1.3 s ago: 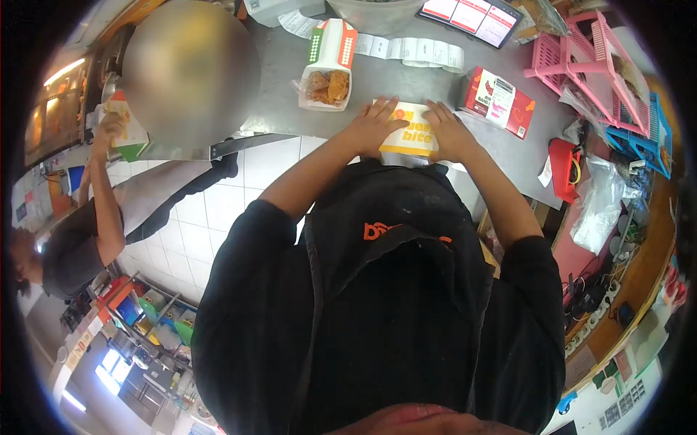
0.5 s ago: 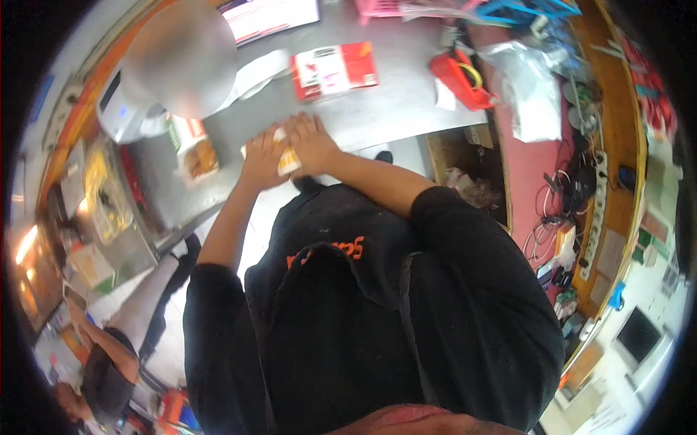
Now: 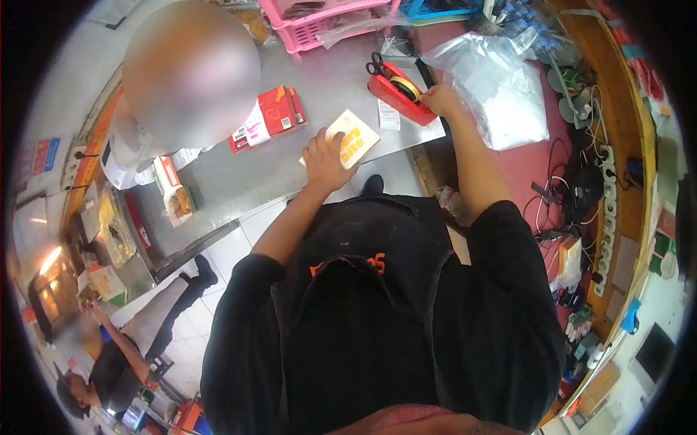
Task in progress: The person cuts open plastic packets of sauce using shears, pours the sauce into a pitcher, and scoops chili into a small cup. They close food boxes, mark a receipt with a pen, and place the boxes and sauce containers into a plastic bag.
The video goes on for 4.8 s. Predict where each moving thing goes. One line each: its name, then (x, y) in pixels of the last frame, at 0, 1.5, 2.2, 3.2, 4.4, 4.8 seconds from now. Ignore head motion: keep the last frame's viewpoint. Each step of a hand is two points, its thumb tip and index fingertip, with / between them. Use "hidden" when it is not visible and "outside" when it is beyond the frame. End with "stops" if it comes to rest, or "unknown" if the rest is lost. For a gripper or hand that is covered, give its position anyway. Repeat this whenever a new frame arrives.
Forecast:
large white and yellow food box: (344, 141) (259, 188) (220, 158) stops
small white and yellow chicken box: (174, 192) (174, 192) (183, 201) (182, 216) (190, 217) (185, 223)
left hand: (353, 164)/(344, 132) (247, 213)/(241, 181) (166, 212)/(170, 210) (175, 235)/(171, 230) (194, 225)/(180, 207) (189, 229)/(167, 217)
right hand: (422, 95)/(425, 95) (269, 202)/(241, 185) (167, 193)/(170, 181) (181, 217)/(187, 204) (200, 225)/(170, 203) (198, 235)/(168, 209)

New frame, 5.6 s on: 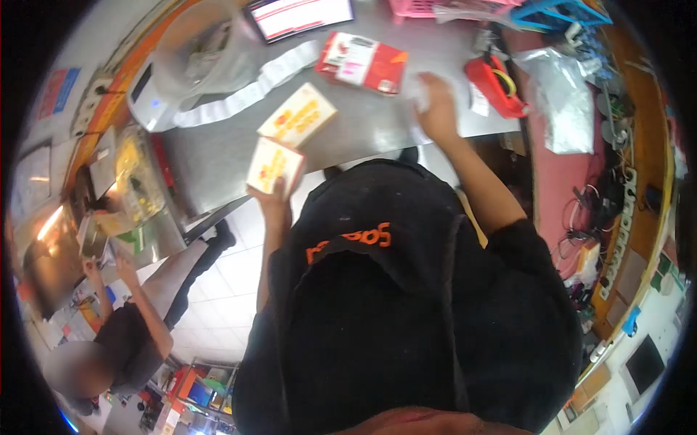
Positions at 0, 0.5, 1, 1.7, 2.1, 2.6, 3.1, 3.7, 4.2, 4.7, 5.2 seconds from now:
small white and yellow chicken box: (274, 167) (305, 126) (292, 120) (287, 128) (279, 124) (269, 124) stops
clear plastic carrier bag: hidden hidden hidden hidden hidden hidden hidden (628, 111) (632, 118) (649, 155) (635, 128)
clear pack of plastic bags: (558, 72) (558, 72) (558, 72) (558, 72) (558, 72) (558, 72) (545, 70) (583, 80) (595, 47) (606, 65) (589, 68)
left hand: (283, 175)/(256, 172) (325, 134)/(293, 130) (291, 124)/(278, 118) (266, 129)/(272, 123) (281, 121)/(242, 111) (487, 101)/(491, 74) (565, 115)/(573, 103) (627, 111)/(623, 100) unknown
right hand: (415, 98)/(420, 75) (517, 98)/(519, 100) (515, 86)/(511, 87) (323, 129)/(329, 122) (451, 151)/(455, 148) (585, 103)/(590, 96) (564, 102)/(562, 88) (632, 116)/(635, 114) (632, 143)/(633, 141) (658, 163)/(660, 153) (636, 120)/(634, 101)

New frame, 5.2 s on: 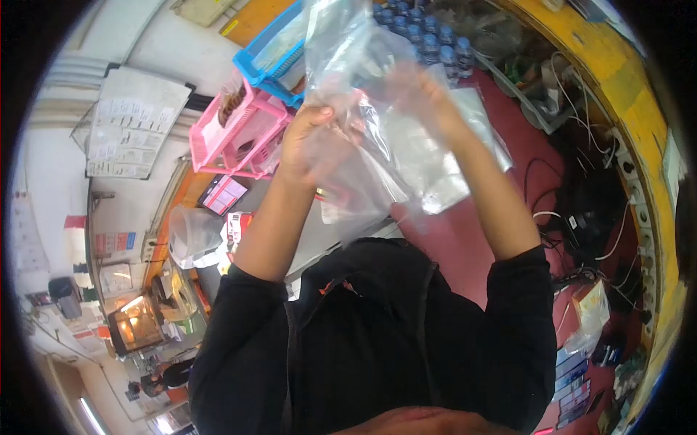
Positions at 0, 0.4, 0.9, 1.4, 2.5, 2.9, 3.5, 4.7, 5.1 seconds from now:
clear plastic carrier bag: (357, 136) (258, 168) (240, 233) (208, 265) (202, 250) (225, 243) (366, 202) (427, 199) (432, 197)
clear pack of plastic bags: (402, 75) (397, 92) stops
crumpled translucent plastic bag: hidden hidden hidden hidden hidden hidden (542, 100) (554, 90) (568, 85)
left hand: (316, 113)/(343, 83) (243, 173)/(242, 136) (221, 258)/(219, 259) (191, 271)/(190, 277) (184, 260)/(183, 257) (243, 274)/(235, 257) (317, 247)/(314, 235) (392, 210)/(379, 203) (398, 208)/(386, 206)
right hand: (401, 99)/(392, 71) (290, 183)/(277, 141) (241, 241)/(246, 242) (235, 251)/(231, 251) (227, 230)/(216, 220) (232, 216)/(225, 205) (402, 181)/(409, 149) (565, 92)/(568, 91) (586, 95)/(590, 96)

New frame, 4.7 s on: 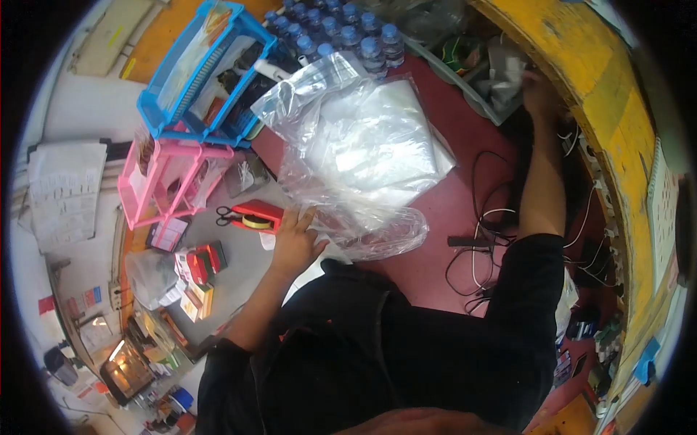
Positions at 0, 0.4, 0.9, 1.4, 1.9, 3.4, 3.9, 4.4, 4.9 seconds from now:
red food box with pink-marked receipt: (193, 266) (193, 266) (193, 266) (193, 266) (193, 266) (193, 266) (193, 266) (228, 233) (170, 281)
red food box with white label: (216, 258) (216, 258) (216, 258) (216, 258) (216, 258) (163, 298) (212, 304) (175, 315) (175, 315)
clear plastic carrier bag: (362, 223) (366, 224) (363, 232) (255, 259) (212, 304) (211, 308) (194, 319) (176, 321) (186, 317)
crumpled translucent plastic bag: (505, 74) (522, 69) (414, 173) hidden hidden hidden hidden hidden hidden
left hand: (326, 241)/(311, 237) (330, 244)/(318, 242) (328, 248)/(317, 243) (240, 301)/(231, 296) (218, 328)/(216, 330) (202, 317)/(211, 324) (164, 342)/(174, 340) (164, 332)/(168, 327) (170, 323)/(177, 329)
right hand: (519, 75)/(521, 74) (546, 81)/(550, 80) (455, 186)/(438, 131) (286, 248)/(278, 244) (174, 274)/(169, 255) (171, 308)/(151, 278) (222, 310)/(207, 304) (214, 255)/(215, 228) (167, 310)/(134, 290)

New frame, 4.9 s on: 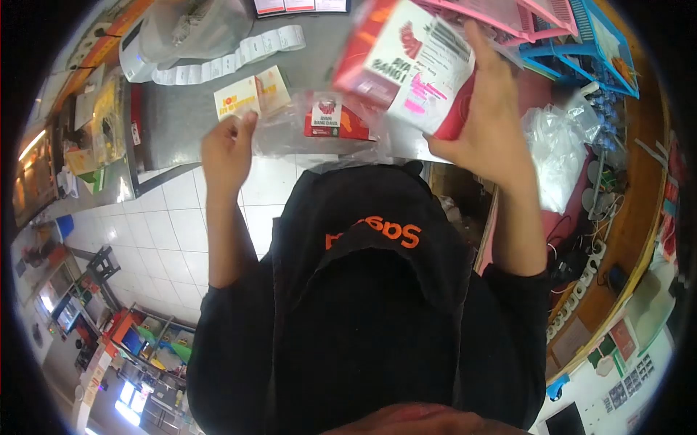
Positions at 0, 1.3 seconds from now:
red food box with pink-marked receipt: (408, 65) (374, 103)
left hand: (254, 113)/(248, 133) (176, 210)/(206, 68)
right hand: (439, 120)/(471, 25) (412, 156)/(389, 8)

